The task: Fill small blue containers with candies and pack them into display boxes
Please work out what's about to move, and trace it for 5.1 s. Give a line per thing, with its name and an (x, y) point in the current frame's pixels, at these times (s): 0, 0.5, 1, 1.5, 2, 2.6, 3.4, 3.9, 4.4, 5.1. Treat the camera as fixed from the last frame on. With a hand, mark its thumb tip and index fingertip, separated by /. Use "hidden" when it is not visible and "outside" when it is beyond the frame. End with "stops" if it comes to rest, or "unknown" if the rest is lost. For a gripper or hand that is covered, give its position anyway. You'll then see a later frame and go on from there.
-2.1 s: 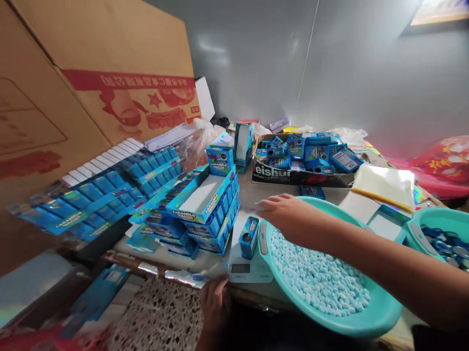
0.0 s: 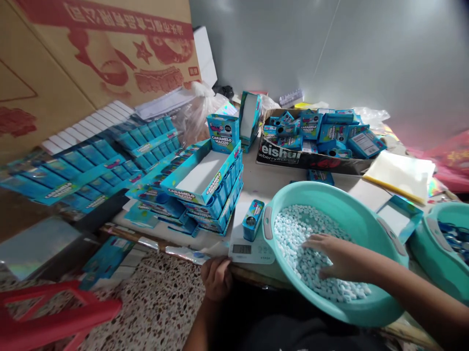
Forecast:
small blue candy container: (253, 219) (253, 219) (259, 215) (318, 219) (314, 224) (307, 215) (310, 222) (310, 226) (310, 225) (305, 222)
left hand: (225, 267)/(230, 260) (224, 267)/(230, 262) (255, 230)/(243, 194) (311, 237)/(288, 188) (307, 243)/(300, 199) (305, 231)/(292, 193) (307, 240)/(303, 197) (306, 242)/(311, 208) (306, 241)/(310, 222) (302, 240)/(304, 223)
right hand: (323, 274)/(299, 249) (325, 272)/(318, 272) (315, 268)/(307, 234) (317, 269)/(306, 247) (322, 237)/(313, 223) (324, 268)/(318, 239) (330, 262)/(325, 230) (321, 230)/(318, 219) (318, 239)/(314, 225) (308, 236)/(304, 224)

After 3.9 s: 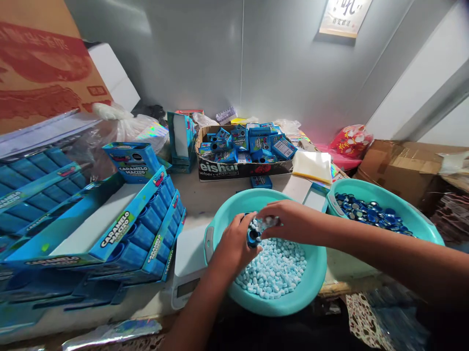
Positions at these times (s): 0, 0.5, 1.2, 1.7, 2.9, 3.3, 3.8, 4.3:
small blue candy container: (254, 234) (252, 234) (248, 233) (251, 235) (181, 238) stops
left hand: (258, 249)/(256, 215) (257, 249)/(257, 229) (254, 249)/(252, 232) (257, 255)/(251, 235) (194, 246)/(174, 223) (169, 304)/(162, 297) (175, 311)/(176, 300) (189, 277)/(169, 265)
right hand: (262, 235)/(260, 225) (268, 242)/(264, 229) (255, 244)/(250, 234) (261, 228)/(254, 234) (271, 272)/(261, 257) (276, 264)/(273, 267) (275, 263)/(272, 268) (272, 264)/(269, 269)

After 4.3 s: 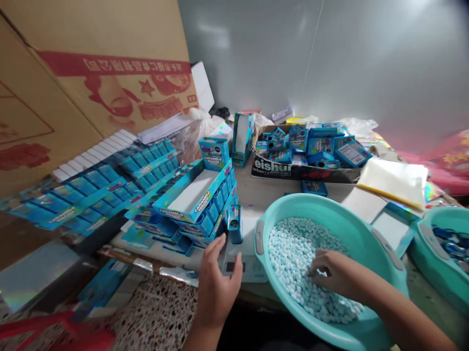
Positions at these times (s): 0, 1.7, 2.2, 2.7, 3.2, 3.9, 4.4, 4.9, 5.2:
small blue candy container: (234, 223) (241, 234) (245, 231) stops
left hand: (238, 256)/(226, 240) (241, 242)/(227, 231) (213, 269)/(204, 264) (216, 274)/(214, 274) (220, 267)/(216, 268) (243, 244)/(225, 219) (240, 248)/(220, 221) (241, 244)/(218, 222) (241, 244)/(221, 223)
right hand: (316, 278)/(312, 281) (313, 277)/(299, 268) (325, 298)/(321, 289) (317, 273)/(322, 282) (316, 260)/(320, 270) (310, 261)/(306, 263) (311, 264)/(306, 263) (309, 266)/(306, 266) (311, 267)/(308, 270)

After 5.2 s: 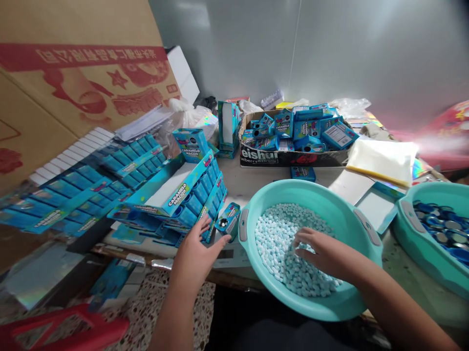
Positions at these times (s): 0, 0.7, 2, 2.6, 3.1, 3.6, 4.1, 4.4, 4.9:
small blue candy container: (228, 219) (228, 219) (246, 209) (226, 218) stops
left hand: (227, 233)/(208, 215) (226, 233)/(208, 216) (233, 221)/(252, 203) (225, 239)/(210, 227) (200, 264)/(204, 272) (199, 263)/(205, 272) (188, 259)/(193, 267) (220, 238)/(223, 232) (222, 218)/(217, 205)
right hand: (296, 250)/(294, 253) (297, 250)/(294, 253) (294, 250)/(291, 250) (298, 252)/(295, 254) (312, 272)/(306, 263) (312, 263)/(311, 269) (300, 248)/(298, 255) (300, 253)/(298, 260) (297, 259)/(289, 257)

